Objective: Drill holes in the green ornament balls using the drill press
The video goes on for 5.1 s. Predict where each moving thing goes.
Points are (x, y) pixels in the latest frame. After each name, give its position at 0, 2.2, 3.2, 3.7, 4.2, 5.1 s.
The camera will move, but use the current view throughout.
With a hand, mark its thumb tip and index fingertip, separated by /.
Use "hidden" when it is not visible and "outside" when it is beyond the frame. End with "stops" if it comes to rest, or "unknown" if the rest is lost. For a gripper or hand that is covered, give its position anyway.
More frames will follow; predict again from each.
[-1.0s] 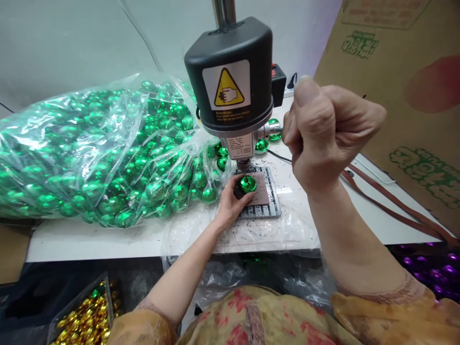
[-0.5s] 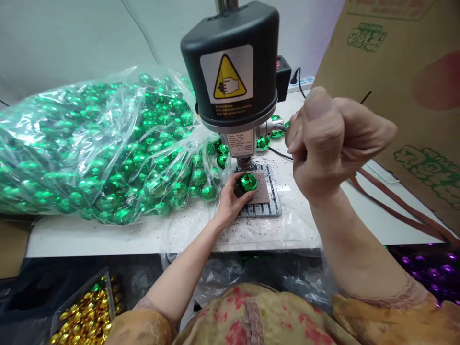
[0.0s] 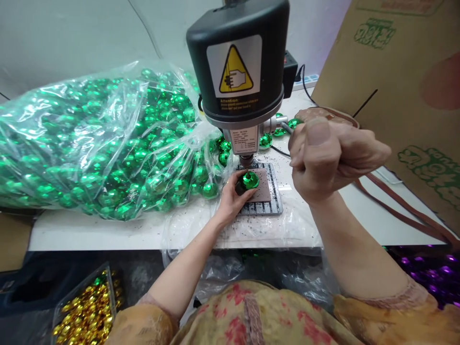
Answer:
drill press feed lever: (289, 131) (295, 119) (301, 120) (304, 118) (303, 119) (291, 130)
green ornament ball: (224, 159) hidden (235, 182) (247, 178) (253, 178) (250, 180)
left hand: (257, 187)/(248, 171) (228, 158)/(229, 148) (238, 181)/(231, 171) (247, 182)/(240, 170) (254, 186)/(247, 169) (255, 187)/(247, 171)
right hand: (310, 121)/(307, 166) (323, 46)/(308, 128) unknown

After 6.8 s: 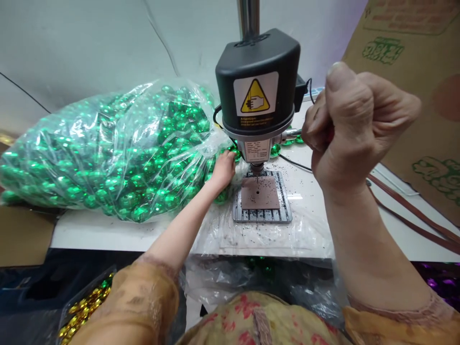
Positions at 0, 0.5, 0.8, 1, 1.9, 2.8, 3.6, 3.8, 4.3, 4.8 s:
drill press feed lever: (303, 131) (311, 130) (308, 131) (306, 133) (314, 131) (304, 139) (300, 143) (299, 145) (305, 134) (304, 134)
green ornament ball: (237, 163) (231, 167) (229, 169) (239, 181) (266, 184) (264, 184) (264, 185) (263, 185) (261, 188) (285, 275)
right hand: (323, 70)/(315, 134) (336, 65)/(315, 138) (330, 71)/(315, 139) (331, 75)/(317, 139) (343, 67)/(318, 139) (319, 125)/(316, 168) (314, 145)/(318, 179) (306, 158)/(314, 186) unknown

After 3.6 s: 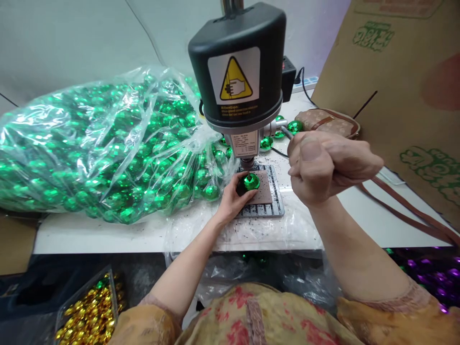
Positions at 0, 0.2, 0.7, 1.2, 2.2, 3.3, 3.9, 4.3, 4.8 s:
drill press feed lever: (289, 135) (288, 137) (291, 124) (292, 124) (297, 119) (300, 121) (301, 121) (295, 128) (292, 133)
green ornament ball: (251, 182) (251, 181) (249, 184) (276, 268) hidden hidden hidden hidden hidden
green ornament ball: hidden hidden hidden hidden hidden (240, 179) (250, 183) stops
left hand: (259, 189)/(250, 172) (258, 189)/(250, 172) (256, 192)/(244, 175) (273, 283)/(286, 278) unknown
right hand: (302, 137)/(308, 173) (294, 151)/(304, 180) unknown

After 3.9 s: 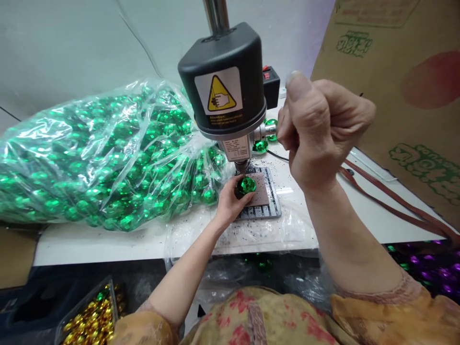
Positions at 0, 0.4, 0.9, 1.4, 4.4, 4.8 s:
drill press feed lever: (279, 128) (276, 134) (275, 139) (274, 143) (277, 123) (277, 126)
green ornament ball: hidden hidden hidden hidden (216, 151) (235, 190)
left hand: (253, 191)/(245, 175) (254, 191)/(245, 175) (254, 191)/(246, 175) (254, 191)/(246, 175) (228, 153)/(223, 141) (242, 198)/(234, 179)
right hand: (287, 73)/(286, 139) (288, 111)/(289, 161) (284, 136)/(292, 173) (278, 159)/(292, 185) (283, 57)/(284, 131) (288, 58)/(282, 130)

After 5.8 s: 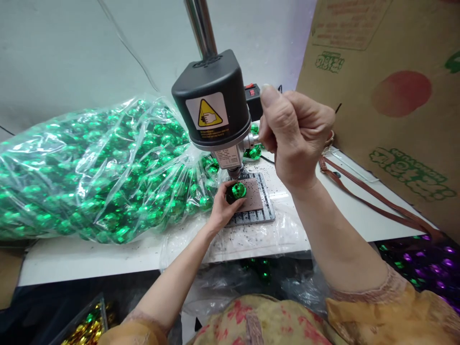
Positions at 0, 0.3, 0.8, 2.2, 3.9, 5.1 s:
drill press feed lever: (262, 138) (261, 139) (261, 143) (258, 148) (258, 141) (260, 142)
green ornament ball: hidden hidden hidden hidden (201, 162) (232, 188)
left hand: (246, 198)/(236, 182) (248, 195)/(240, 182) (249, 197)/(238, 183) (249, 196)/(238, 183) (211, 163)/(204, 154) (237, 193)/(231, 179)
right hand: (262, 90)/(264, 143) (262, 88)/(265, 143) (264, 126)/(272, 169) (261, 127)/(272, 167) (262, 102)/(265, 150) (268, 100)/(268, 152)

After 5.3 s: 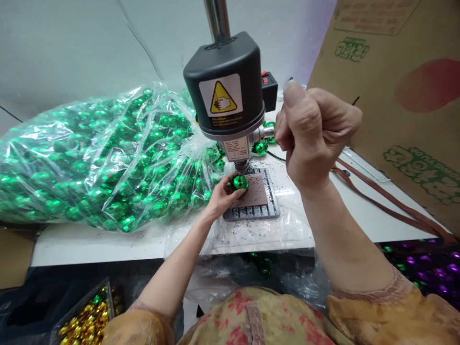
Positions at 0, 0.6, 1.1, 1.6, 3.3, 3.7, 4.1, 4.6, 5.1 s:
drill press feed lever: (277, 131) (277, 130) (272, 137) (272, 141) (273, 130) stops
green ornament ball: hidden hidden hidden hidden hidden (217, 153) (223, 179) (229, 186) (226, 186)
left hand: (245, 189)/(240, 174) (253, 192)/(246, 174) (254, 192)/(243, 177) (254, 193)/(244, 178) (224, 163)/(226, 161) (228, 158)/(225, 155) (213, 171)/(221, 167) (220, 177)/(226, 171) (216, 178)/(226, 176)
right hand: (288, 84)/(283, 143) (287, 85)/(284, 143) (286, 114)/(284, 159) (280, 136)/(288, 171) (285, 65)/(282, 129) (282, 67)/(280, 132) (282, 68)/(282, 134) (282, 71)/(282, 135) (280, 74)/(281, 135)

